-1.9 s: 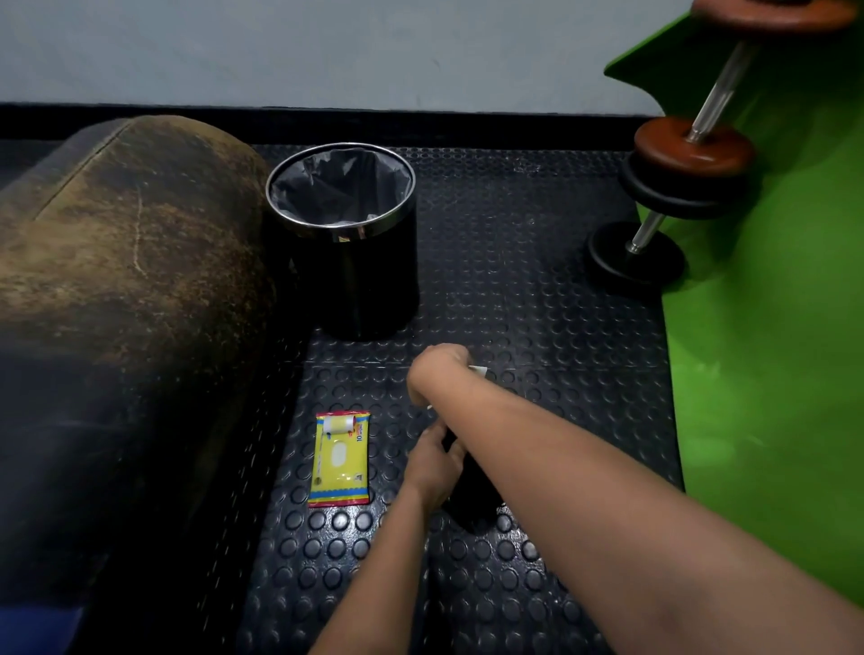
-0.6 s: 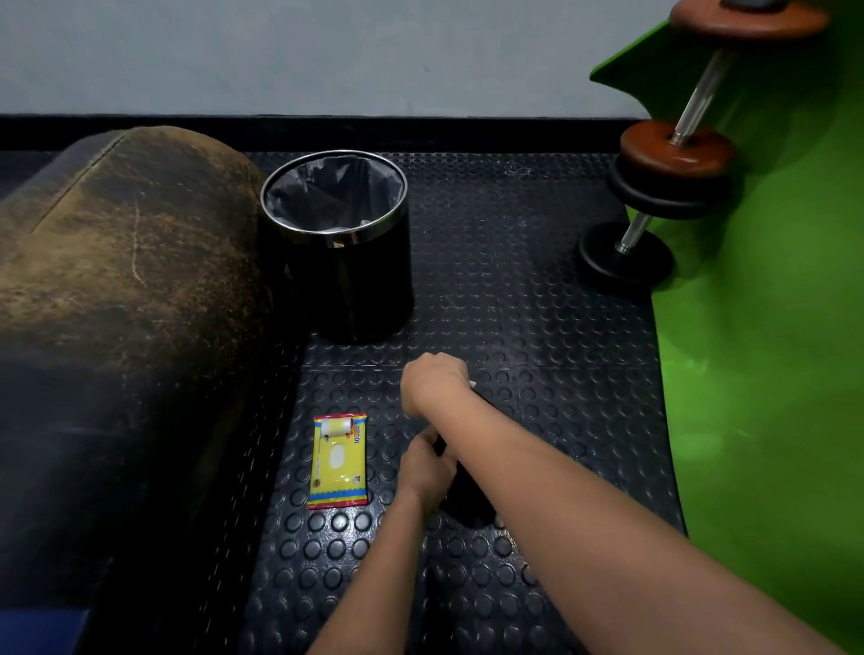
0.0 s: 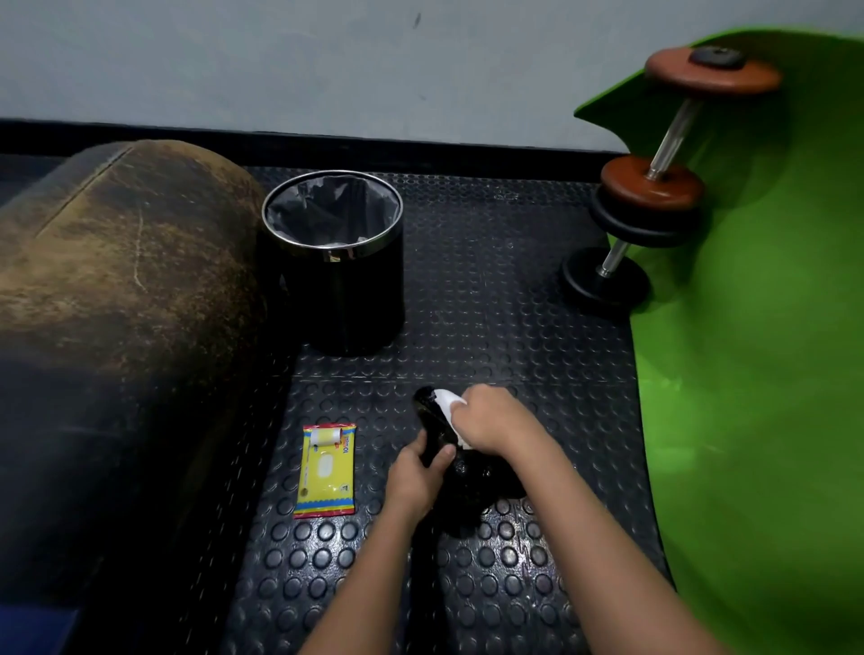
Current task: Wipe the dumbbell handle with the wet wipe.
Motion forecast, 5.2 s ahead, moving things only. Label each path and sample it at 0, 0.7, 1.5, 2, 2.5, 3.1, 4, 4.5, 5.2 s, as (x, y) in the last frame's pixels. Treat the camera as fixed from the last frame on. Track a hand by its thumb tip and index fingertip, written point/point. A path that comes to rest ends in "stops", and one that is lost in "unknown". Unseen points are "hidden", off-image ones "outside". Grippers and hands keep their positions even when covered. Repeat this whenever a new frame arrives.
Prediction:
white wet wipe: (450, 409) (443, 413) (432, 406) (410, 411) (407, 390) (462, 410) (452, 410) (526, 451) (488, 409)
black kettlebell: (468, 462) (472, 463) (471, 463) (470, 463) (466, 464) (469, 458) (449, 455) (472, 458) (461, 462)
left hand: (454, 448)/(423, 431) (458, 444)/(445, 430) (460, 444)/(446, 430) (455, 450)/(447, 437) (451, 451)/(440, 432) (457, 451)/(433, 428) (453, 451)/(434, 416) (427, 377)/(439, 376) (411, 432)/(423, 455)
right hand: (459, 403)/(465, 414) (456, 418)/(432, 403) (451, 415)/(421, 395) (423, 401)/(421, 396) (426, 391)/(429, 393) (481, 409)/(481, 428) (471, 408)/(463, 417) (538, 460)/(512, 475) (510, 406)/(493, 397)

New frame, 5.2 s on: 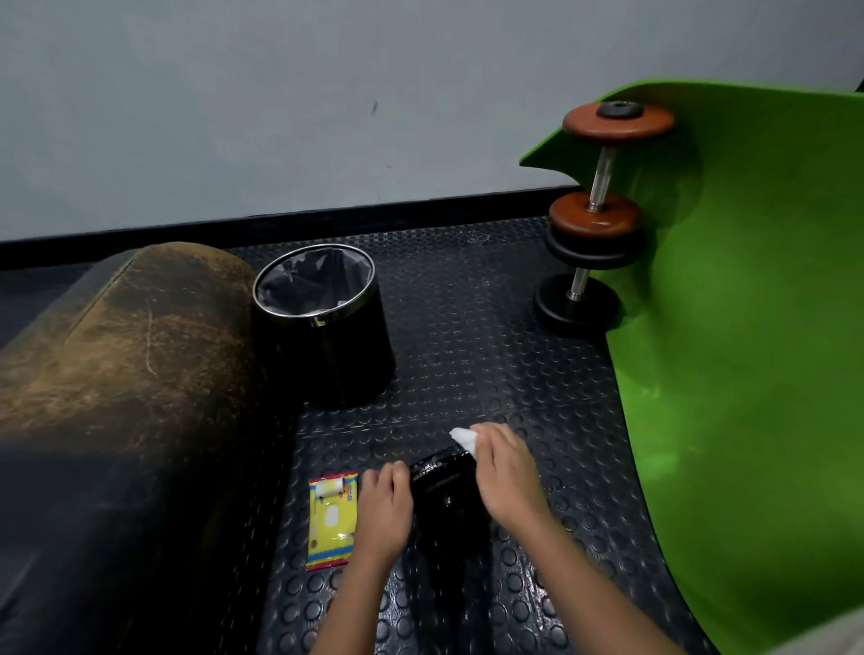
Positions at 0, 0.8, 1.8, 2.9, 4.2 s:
white wet wipe: (464, 439) (450, 452) (453, 428) (440, 436) (445, 419)
black kettlebell: (445, 492) (468, 485) (440, 493) (426, 486) (437, 496)
left hand: (398, 470)/(410, 490) (411, 480)/(425, 487) (424, 509)/(420, 497) (427, 515)/(447, 508) (420, 505)/(420, 497)
right hand: (482, 433)/(470, 427) (442, 461)/(455, 469) (451, 431)/(451, 445) (441, 453)/(461, 414) (444, 427)/(469, 407)

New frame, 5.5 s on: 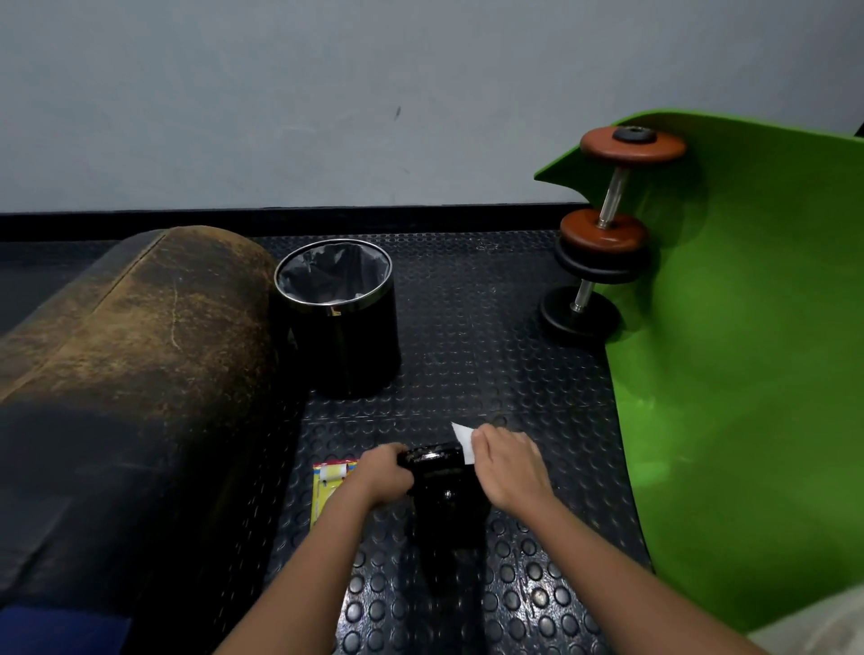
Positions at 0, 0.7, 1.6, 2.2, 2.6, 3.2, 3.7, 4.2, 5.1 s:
white wet wipe: (464, 440) (442, 447) (432, 444) (421, 453) (425, 448) (433, 451) (434, 451) (443, 447) (474, 443)
left hand: (406, 475)/(418, 458) (406, 441)/(408, 447) (398, 444)/(403, 442) (399, 448)/(407, 455) (400, 445)/(404, 449) (400, 446)/(405, 447) (393, 450)/(400, 446) (397, 450)/(405, 449) (395, 449)/(396, 445)
right hand: (483, 430)/(482, 457) (460, 437)/(452, 432) (443, 425)/(453, 454) (430, 430)/(437, 454) (440, 429)/(439, 452) (449, 444)/(438, 435) (451, 445)/(441, 432) (455, 442)/(450, 427) (490, 443)/(488, 424)

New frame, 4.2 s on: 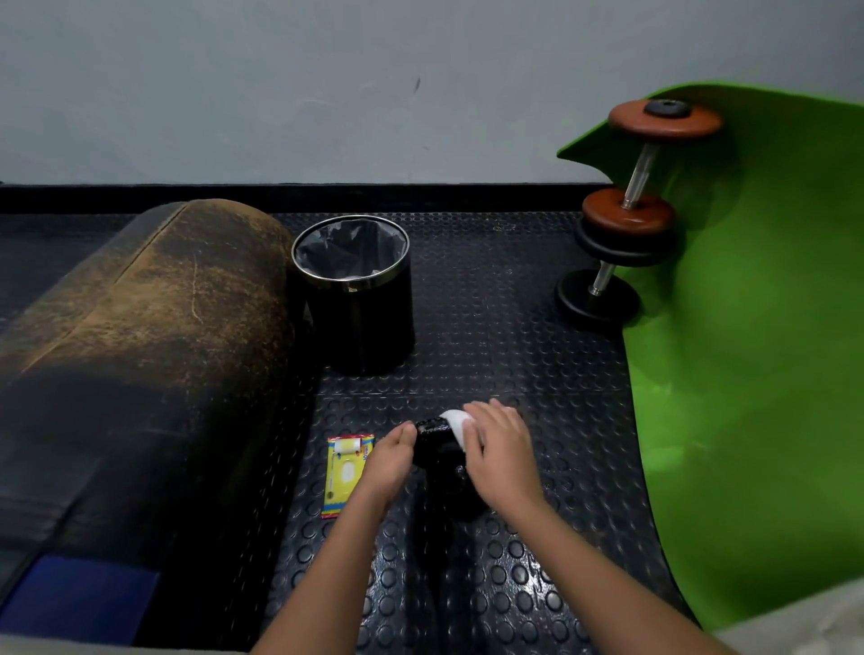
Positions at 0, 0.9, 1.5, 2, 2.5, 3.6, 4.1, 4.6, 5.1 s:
white wet wipe: (458, 424) (488, 421) (486, 424) (482, 427) (472, 427) (485, 429) (475, 429) (460, 427) (447, 429)
right hand: (470, 419)/(465, 405) (505, 422)/(503, 403) (507, 415)/(496, 404) (501, 417)/(491, 405) (490, 427)/(480, 410) (499, 431)/(498, 408) (492, 428)/(485, 406) (475, 419)/(465, 408) (464, 418)/(454, 406)

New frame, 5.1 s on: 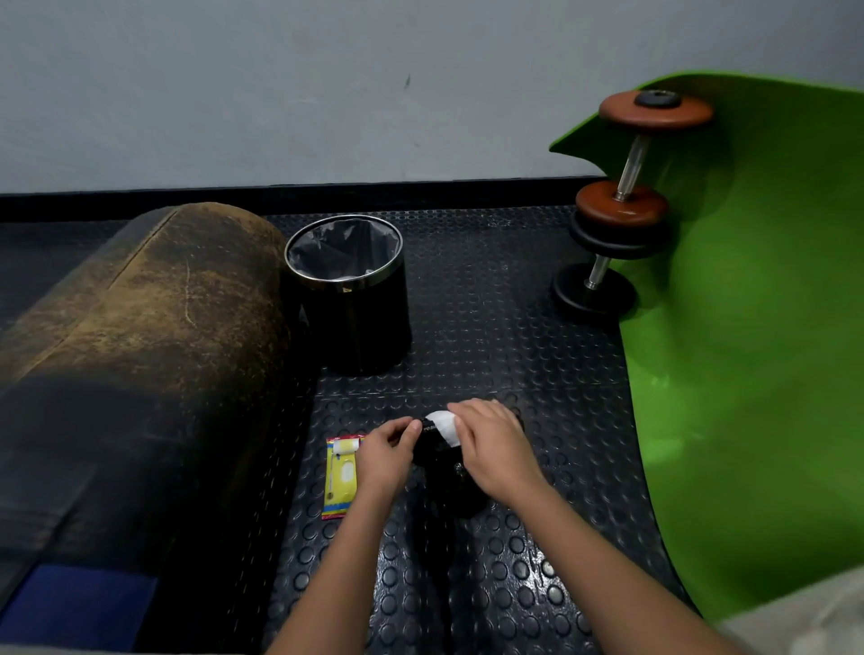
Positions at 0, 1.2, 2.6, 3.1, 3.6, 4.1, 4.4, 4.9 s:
white wet wipe: (444, 427) (452, 426) (488, 407) (491, 413) (473, 421) (460, 421) (489, 409) (490, 415)
right hand: (460, 416)/(451, 404) (463, 414)/(455, 404) (507, 404)/(491, 422) (506, 408)/(490, 407) (489, 416)/(481, 402) (470, 428)/(462, 406) (506, 403)/(489, 409) (502, 415)/(500, 397)

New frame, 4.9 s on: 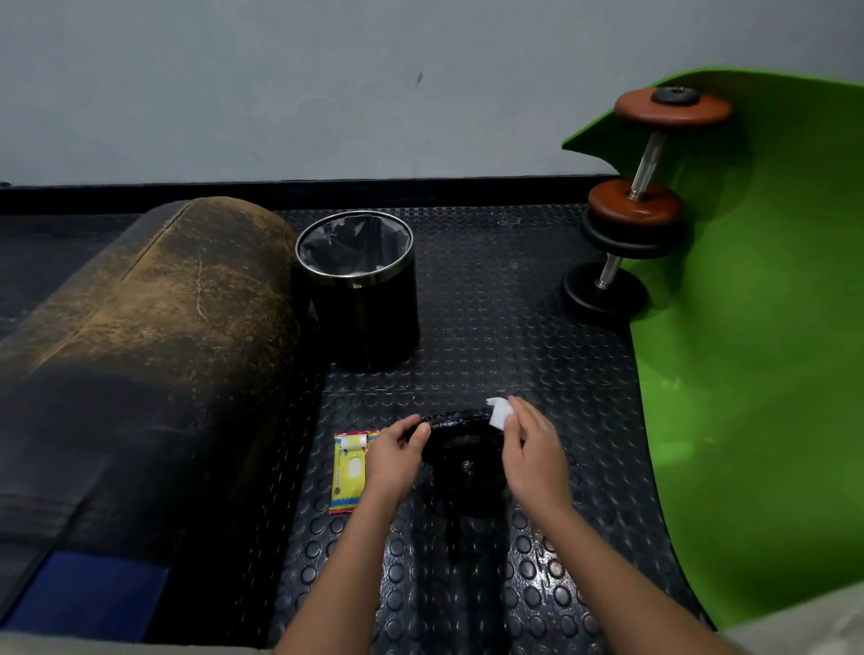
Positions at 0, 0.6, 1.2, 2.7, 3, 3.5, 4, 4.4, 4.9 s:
white wet wipe: (499, 413) (497, 413) (489, 415) (462, 416) (483, 416) (479, 422) (468, 421) (456, 412) (440, 418)
right hand: (512, 414)/(509, 396) (509, 415)/(504, 395) (502, 418)/(498, 394) (471, 414)/(467, 396) (501, 412)/(492, 398) (504, 414)/(489, 402) (493, 424)/(478, 405) (473, 400)/(468, 412) (440, 381)/(466, 433)

